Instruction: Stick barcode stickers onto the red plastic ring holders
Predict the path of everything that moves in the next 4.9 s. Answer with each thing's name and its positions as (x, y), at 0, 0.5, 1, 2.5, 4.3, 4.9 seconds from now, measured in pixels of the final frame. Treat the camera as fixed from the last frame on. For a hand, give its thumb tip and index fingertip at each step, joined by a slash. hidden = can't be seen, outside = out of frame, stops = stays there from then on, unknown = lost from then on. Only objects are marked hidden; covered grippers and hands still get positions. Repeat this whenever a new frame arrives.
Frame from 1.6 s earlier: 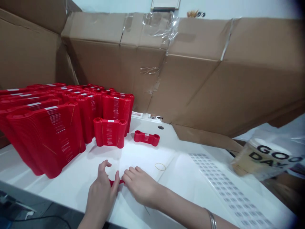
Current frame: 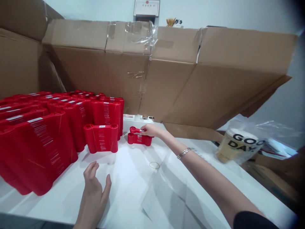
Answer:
yellow rubber band: (154, 165) (154, 165) (154, 165) (161, 135) (148, 140) (146, 137)
right hand: (139, 134)/(144, 135) (137, 135)/(138, 134) (148, 148)/(149, 147) (162, 135)/(163, 134) (148, 147)/(147, 141) (149, 147)/(148, 137)

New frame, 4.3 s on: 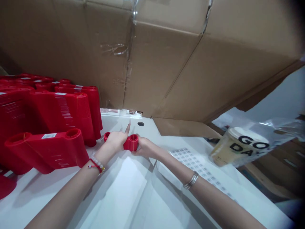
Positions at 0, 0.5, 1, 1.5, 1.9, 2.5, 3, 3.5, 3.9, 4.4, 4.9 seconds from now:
short stack of red ring holders: (122, 142) (124, 140) (127, 142) (125, 144) (123, 145) (123, 151) (124, 150) (119, 132) (27, 107) (36, 120) (43, 117)
left hand: (126, 145)/(129, 128) (124, 145)/(126, 121) (130, 148)/(131, 119) (129, 178)/(136, 138) outside/(31, 210) (42, 174)/(41, 178) (42, 178)/(47, 179) (43, 172)/(48, 177) (46, 176)/(50, 182) (47, 175)/(52, 179) (47, 172)/(52, 177)

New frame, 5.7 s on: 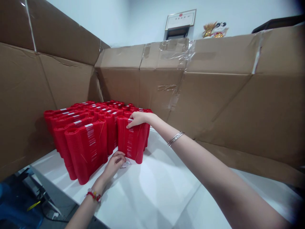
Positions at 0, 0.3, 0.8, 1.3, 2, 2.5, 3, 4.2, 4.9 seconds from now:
partly used barcode sticker sheet: (203, 209) (203, 209) (203, 209) (203, 209) outside outside outside outside outside
single barcode sticker: hidden hidden (130, 165) (150, 177) (198, 207) (206, 223) outside (215, 211) hidden
left hand: (126, 157)/(124, 161) (126, 158)/(124, 161) (122, 159)/(126, 165) (186, 220)/(168, 179) outside/(199, 217) unknown
right hand: (127, 128)/(131, 123) (128, 127)/(132, 124) (169, 126)/(169, 129) outside outside/(239, 221) outside/(203, 222) outside/(195, 223) outside outside

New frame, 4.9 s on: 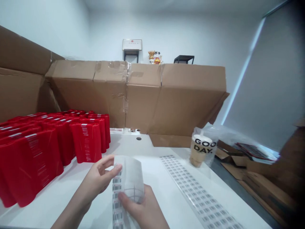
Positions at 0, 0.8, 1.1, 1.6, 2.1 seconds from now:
partly used barcode sticker sheet: (128, 190) (149, 188) (147, 176) stops
left hand: (123, 160)/(118, 164) (121, 171)/(115, 172) (113, 190)/(111, 192) unknown
right hand: (116, 190)/(118, 187) (148, 181)/(149, 176) (161, 164)/(164, 159) outside unknown

